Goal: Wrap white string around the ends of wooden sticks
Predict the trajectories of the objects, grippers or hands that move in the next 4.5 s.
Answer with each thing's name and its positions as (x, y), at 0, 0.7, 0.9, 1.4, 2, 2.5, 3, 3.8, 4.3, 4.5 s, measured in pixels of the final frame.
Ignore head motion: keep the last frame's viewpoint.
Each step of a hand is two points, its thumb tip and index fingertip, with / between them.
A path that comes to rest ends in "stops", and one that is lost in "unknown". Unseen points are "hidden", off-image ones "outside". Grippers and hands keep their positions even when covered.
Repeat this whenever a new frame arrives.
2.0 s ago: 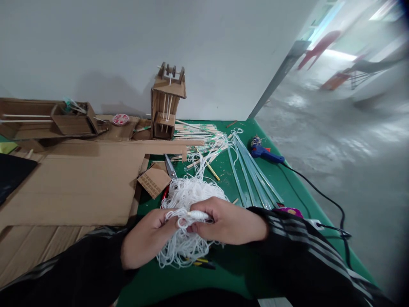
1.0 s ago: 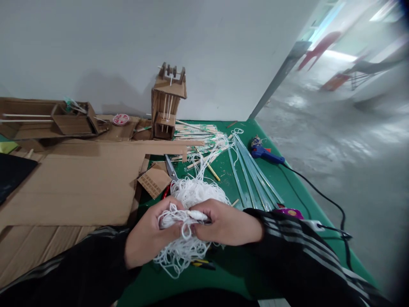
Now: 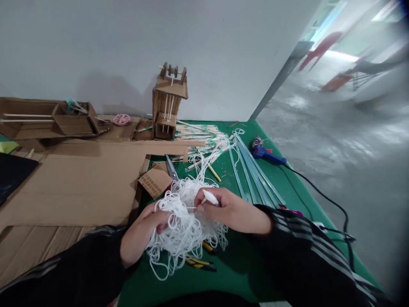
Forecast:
tangled bundle of white string: (187, 225) (186, 228) (187, 228) (189, 227) (189, 226) (190, 226) (189, 228) (187, 229) (189, 231) (193, 230)
wooden stick with string-wrapped end: (215, 202) (212, 196) (212, 197) (221, 190) (220, 188) (218, 186) (209, 199) (206, 210) (208, 208) (219, 186)
left hand: (176, 214)/(165, 220) (177, 206)/(190, 216) (177, 207)/(183, 240) (180, 217)/(189, 216) (180, 224)/(186, 214) (188, 215)/(188, 230) (191, 226)/(191, 223) (185, 219)/(185, 213) (181, 218)/(182, 215) (182, 216)/(182, 221)
right hand: (196, 208)/(199, 212) (199, 196)/(203, 202) (197, 196)/(200, 202) (209, 179)/(211, 185) (207, 179)/(209, 185) (204, 180)/(204, 191) (193, 204)/(189, 200) (195, 226)/(198, 217) (193, 224)/(195, 215) (209, 186)/(204, 193)

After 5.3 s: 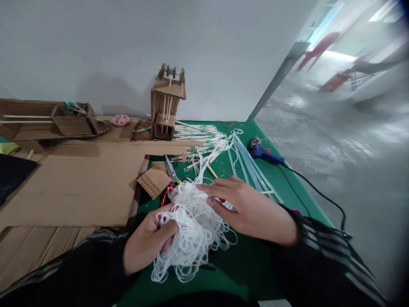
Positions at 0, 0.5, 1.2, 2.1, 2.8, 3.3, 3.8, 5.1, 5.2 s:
tangled bundle of white string: (192, 230) (182, 239) (185, 231) (190, 234) (189, 236) (199, 238) stops
wooden stick with string-wrapped end: (229, 206) (206, 228) (190, 228) hidden hidden (172, 123) (203, 183) (160, 179) (167, 182)
left hand: (186, 218)/(180, 229) (186, 221)/(179, 223) (176, 227)/(175, 212) unknown
right hand: (211, 199)/(196, 189) (194, 229)/(192, 236) (189, 235)/(189, 226) (202, 224)/(185, 215) (200, 224)/(188, 217) (278, 218)/(270, 212) (221, 190)/(212, 184) (251, 180)/(246, 190) (237, 176)/(235, 185)

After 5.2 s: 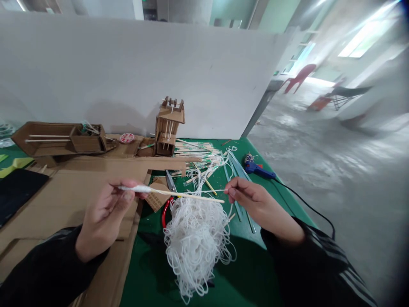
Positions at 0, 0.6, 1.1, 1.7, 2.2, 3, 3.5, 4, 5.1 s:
wooden stick with string-wrapped end: (169, 194) (178, 216) (195, 213) (173, 191) (183, 192) (185, 192) (175, 195) (177, 173) (190, 221)
left hand: (132, 192)/(134, 186) (154, 213)/(159, 207) (171, 201)/(173, 200) (135, 184)/(137, 182) (146, 184)/(150, 187) (149, 189)/(150, 192) (146, 192)/(148, 187) (147, 180)/(147, 175) (147, 214)/(156, 213)
right hand: (228, 189)/(227, 197) (243, 175)/(239, 179) (233, 221)/(221, 219) (229, 208)/(231, 222) (215, 215)/(206, 196) (238, 184)/(242, 205) (241, 183)/(242, 205) (214, 231)/(231, 248) (247, 179)/(244, 195)

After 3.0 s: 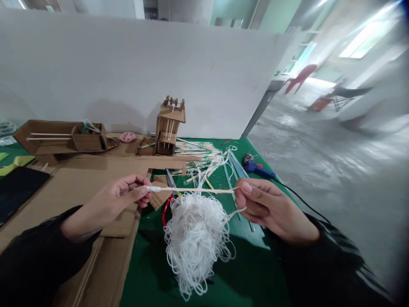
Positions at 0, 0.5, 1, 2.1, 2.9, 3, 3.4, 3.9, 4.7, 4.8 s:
wooden stick with string-wrapped end: (185, 190) (176, 193) (178, 171) (191, 218) (189, 191) (188, 195) (193, 199) (195, 207) (179, 202) (179, 202)
left hand: (150, 187)/(151, 190) (147, 190)/(149, 185) (148, 178)/(149, 173) (149, 211)/(157, 210) (160, 190)/(160, 189) (167, 195)/(167, 193) (180, 203)/(186, 196) (174, 204)/(165, 229) (167, 201)/(171, 222) (167, 201)/(174, 212)
right hand: (238, 182)/(241, 203) (241, 182)/(242, 203) (214, 228)/(231, 245) (247, 177)/(244, 193) (238, 191)/(237, 181) (211, 204)/(207, 194) (203, 203)/(196, 201) (201, 205)/(207, 204) (189, 205)/(189, 212) (190, 204)/(188, 212)

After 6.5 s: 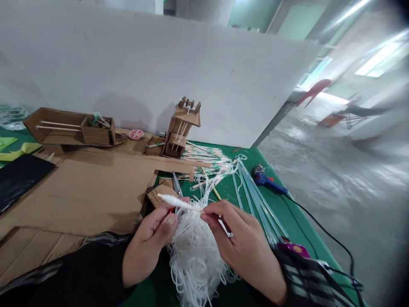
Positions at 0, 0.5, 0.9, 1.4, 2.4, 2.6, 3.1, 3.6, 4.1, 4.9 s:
wooden stick with string-wrapped end: (195, 209) (192, 219) (192, 219) (194, 222) (193, 221) (193, 222) (192, 220) (191, 221) stops
left hand: (175, 215)/(184, 201) (174, 214)/(180, 212) (176, 215)/(181, 214) (175, 219)/(182, 216) (173, 217)/(182, 214) (173, 218)/(181, 216) (174, 219)/(182, 217) (175, 219)/(183, 218) stops
right hand: (207, 215)/(203, 218) (201, 222)/(201, 225) (200, 225)/(200, 226) (202, 225)/(202, 228) (203, 225)/(198, 229) stops

